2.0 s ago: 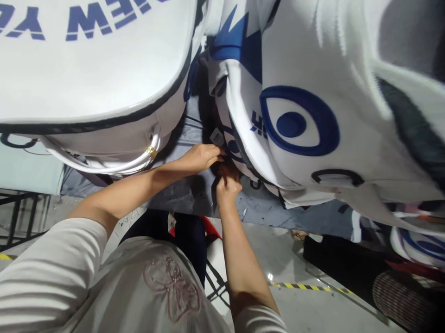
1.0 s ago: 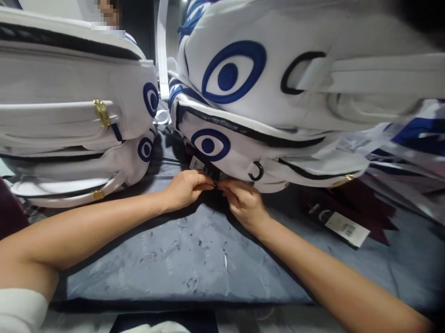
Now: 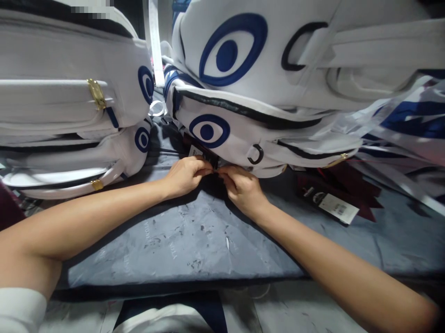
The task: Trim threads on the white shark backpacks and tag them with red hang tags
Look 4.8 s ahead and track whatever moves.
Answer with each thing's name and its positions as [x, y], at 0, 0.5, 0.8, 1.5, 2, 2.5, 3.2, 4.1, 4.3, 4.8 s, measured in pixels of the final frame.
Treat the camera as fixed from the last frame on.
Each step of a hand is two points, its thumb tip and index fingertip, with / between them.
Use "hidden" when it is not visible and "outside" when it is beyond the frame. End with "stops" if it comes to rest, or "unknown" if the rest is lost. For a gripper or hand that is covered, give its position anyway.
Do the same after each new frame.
left hand: [207, 171]/[212, 172] [206, 175]/[209, 175] [210, 175]/[207, 175] [203, 175]/[205, 178] [209, 177]/[203, 175] [211, 174]/[208, 174] [209, 174]/[209, 174] [208, 176]/[209, 176] [209, 175]/[209, 174] [215, 173]/[213, 171]
right hand: [224, 173]/[215, 173] [219, 175]/[214, 176] [218, 175]/[213, 178] [216, 177]/[212, 180] [214, 176]/[211, 177] [217, 176]/[213, 176] [222, 175]/[218, 173] [222, 175]/[218, 172] [221, 174]/[217, 170] [227, 176]/[225, 174]

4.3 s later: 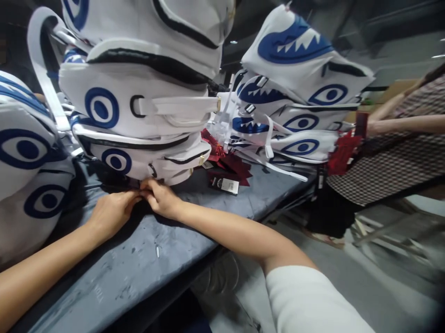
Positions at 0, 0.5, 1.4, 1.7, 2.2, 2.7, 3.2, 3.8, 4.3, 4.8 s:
red hang tag with barcode card: hidden hidden [123, 185] [99, 198] stops
red hang tag with barcode card: [226, 184] [226, 184] [226, 184] [226, 184] [230, 185] [168, 247] [192, 230] [172, 226] [189, 217] [176, 233]
left hand: [133, 197]/[136, 196] [135, 194]/[136, 193] [136, 195]/[136, 194] [149, 200]/[149, 192] [142, 198]/[146, 200] [118, 186]/[137, 180] [137, 181]/[150, 183] [111, 183]/[113, 180] [121, 173]/[130, 178] [126, 186]/[136, 188]
right hand: [140, 193]/[136, 191] [142, 194]/[139, 192] [153, 207]/[148, 206] [199, 164]/[199, 171] [200, 146]/[201, 149] [135, 166]/[137, 174] [149, 171]/[156, 175] [127, 153]/[132, 155] [126, 169]/[132, 175] [123, 175]/[127, 184]

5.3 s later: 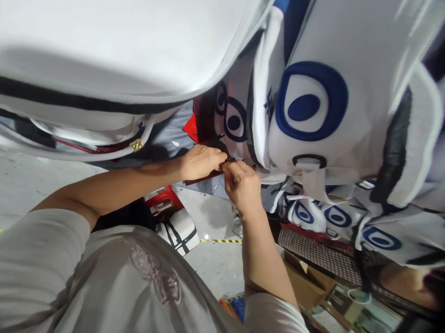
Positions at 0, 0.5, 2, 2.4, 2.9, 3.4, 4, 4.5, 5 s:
red hang tag with barcode card: [205, 178] [206, 181] hidden hidden [213, 138] [219, 142] [219, 174] stops
red hang tag with barcode card: hidden hidden hidden hidden hidden hidden [349, 198] [323, 185] [318, 198]
left hand: [217, 165]/[218, 165] [220, 164]/[221, 162] [220, 162]/[219, 161] [226, 160]/[220, 158] [232, 168]/[221, 165] unknown
right hand: [226, 169]/[219, 172] [227, 168]/[222, 171] [232, 159]/[227, 156] [232, 157]/[229, 151] [236, 164]/[230, 160] [236, 169]/[231, 170] [271, 199]/[274, 188] [310, 163]/[303, 162] [284, 188]/[278, 187]

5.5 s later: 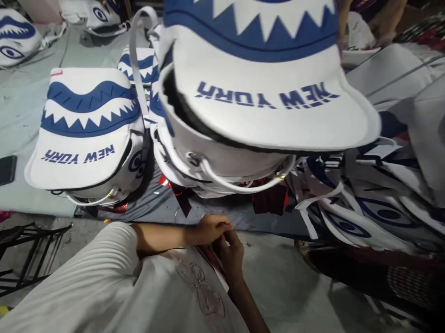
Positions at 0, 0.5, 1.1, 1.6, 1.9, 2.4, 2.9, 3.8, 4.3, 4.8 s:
red hang tag with barcode card: [212, 254] [152, 202] [165, 192] [147, 196] [150, 182] [156, 191] [159, 190] [165, 192] [158, 197] [157, 197]
left hand: [230, 228]/[232, 232] [159, 191]/[165, 186] [180, 181]/[183, 185] [162, 188]/[167, 179] [162, 183]/[169, 184] [171, 186]/[174, 190] stops
right hand: [221, 232]/[218, 229] [181, 187]/[187, 178] [186, 186]/[187, 188] [179, 185]/[180, 185] [174, 185]/[169, 185] [173, 185]/[173, 189] stops

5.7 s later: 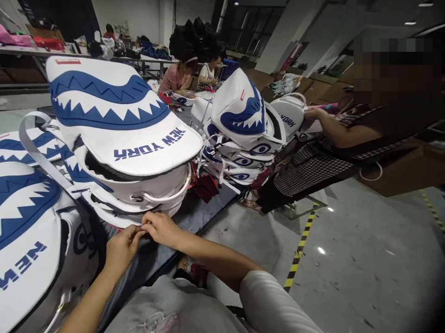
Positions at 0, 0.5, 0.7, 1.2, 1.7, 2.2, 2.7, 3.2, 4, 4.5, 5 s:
red hang tag with barcode card: hidden hidden hidden [219, 175] [212, 180] [193, 199] [130, 263] [119, 234] [97, 248] [93, 253] [93, 244]
left hand: [142, 232]/[143, 233] [144, 232]/[143, 232] [144, 233]/[144, 231] [141, 238]/[137, 234] [192, 225]/[192, 228] [206, 205]/[206, 203] [132, 244]/[137, 245] [125, 216]/[133, 211] [57, 214]/[53, 188] unknown
right hand: [143, 226]/[142, 227] [144, 226]/[144, 226] [145, 227]/[145, 226] [176, 215]/[171, 213] [213, 166]/[211, 169] [205, 209]/[205, 216] [156, 232]/[151, 225] [144, 207]/[148, 198] [142, 208]/[150, 199] [138, 211]/[150, 200] [139, 208]/[148, 200]

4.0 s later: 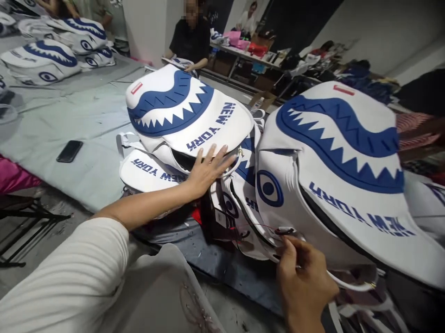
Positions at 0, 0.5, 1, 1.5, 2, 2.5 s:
red hang tag with barcode card: [221, 218] [222, 221] [223, 213] [262, 227] [249, 251] [263, 237]
white shark backpack: [186, 116] [161, 72] [140, 130] stops
left hand: [216, 172]/[234, 158] [78, 5]/[82, 22] [163, 71]/[160, 80] [256, 230]/[258, 226] [246, 231]/[248, 221] [262, 236]/[268, 237]
right hand: [285, 239]/[289, 237] [286, 240]/[290, 238] [283, 236]/[288, 236] [299, 249]/[301, 249] [320, 245]/[327, 256] [280, 241]/[266, 234]

